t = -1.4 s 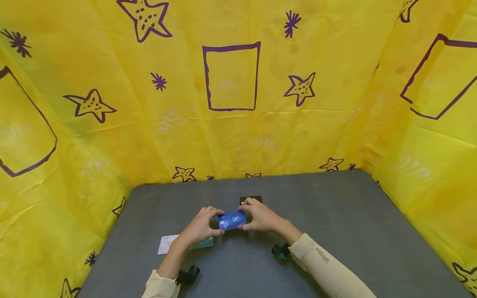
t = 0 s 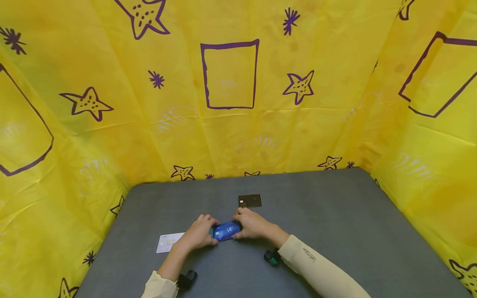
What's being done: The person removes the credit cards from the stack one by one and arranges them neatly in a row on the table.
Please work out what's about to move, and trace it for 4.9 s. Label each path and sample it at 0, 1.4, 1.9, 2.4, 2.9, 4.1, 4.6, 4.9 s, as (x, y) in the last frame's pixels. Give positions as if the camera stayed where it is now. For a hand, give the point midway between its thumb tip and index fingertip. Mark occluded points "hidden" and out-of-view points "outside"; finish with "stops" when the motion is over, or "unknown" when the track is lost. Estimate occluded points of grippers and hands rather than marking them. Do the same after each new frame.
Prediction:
left hand: (216, 237) (212, 240) (212, 239) (218, 225) (226, 211) (241, 202) stops
right hand: (229, 232) (228, 239) (229, 238) (233, 225) (239, 211) (251, 201) stops

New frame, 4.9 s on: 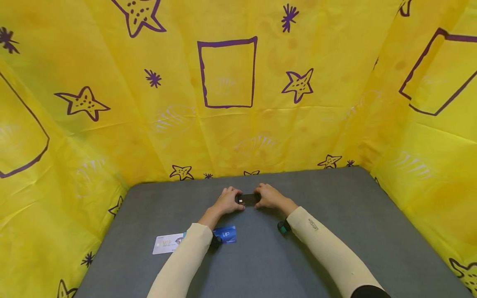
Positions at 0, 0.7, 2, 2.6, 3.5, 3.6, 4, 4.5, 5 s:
black VIP card: (249, 199) (249, 199) (247, 197) (247, 195) (249, 202) (249, 203) (249, 209) (250, 213) (250, 218)
left hand: (241, 202) (241, 202) (239, 199) (238, 197) (238, 204) (238, 205) (239, 211) (239, 216) (239, 222)
right hand: (251, 202) (251, 202) (250, 198) (249, 196) (252, 203) (252, 204) (253, 210) (254, 216) (255, 221)

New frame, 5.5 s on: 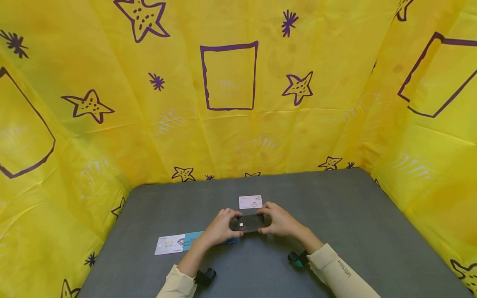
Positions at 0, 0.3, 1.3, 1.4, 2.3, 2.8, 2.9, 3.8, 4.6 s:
black VIP card: (252, 223) (251, 226) (251, 230) stops
left hand: (240, 227) (239, 230) (240, 237) (240, 237) (238, 237) (238, 233) (237, 231) (239, 211) (241, 205)
right hand: (255, 225) (254, 228) (255, 233) (255, 233) (253, 235) (256, 229) (258, 225) (256, 207) (253, 204)

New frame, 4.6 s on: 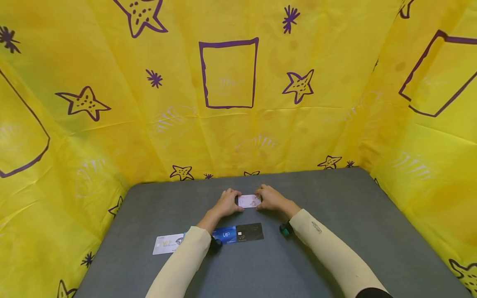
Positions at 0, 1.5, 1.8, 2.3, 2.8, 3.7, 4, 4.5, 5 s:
pale pink illustrated card: (250, 200) (248, 199) (248, 199) (248, 194) (249, 190) (251, 188) (251, 189) (253, 191) (256, 195)
left hand: (240, 204) (240, 202) (239, 201) (238, 197) (239, 192) (240, 192) (240, 192) (241, 194) (245, 199)
right hand: (253, 203) (252, 202) (252, 201) (252, 195) (252, 192) (253, 190) (253, 190) (256, 191) (260, 196)

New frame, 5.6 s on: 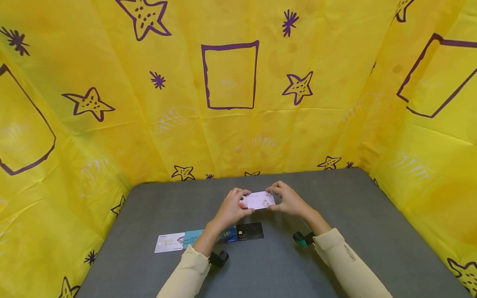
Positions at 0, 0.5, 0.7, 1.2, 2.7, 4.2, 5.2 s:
pale pink illustrated card: (260, 200) (262, 204) (264, 204) (269, 206) (276, 225) stops
left hand: (250, 203) (252, 207) (254, 207) (258, 209) (265, 230) (256, 219) (240, 203)
right hand: (264, 202) (267, 206) (268, 206) (272, 208) (280, 227) (279, 221) (262, 202)

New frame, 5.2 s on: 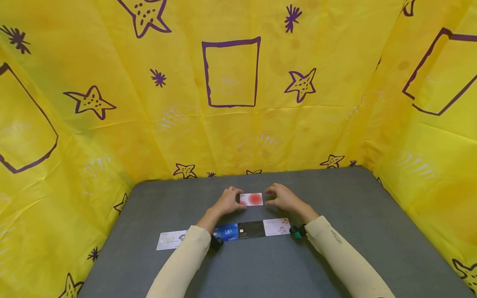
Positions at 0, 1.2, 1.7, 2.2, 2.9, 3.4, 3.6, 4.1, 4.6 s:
white card with red circle: (251, 199) (251, 199) (251, 199) (250, 200) (251, 199) (253, 196) (255, 195) (259, 195) (260, 194)

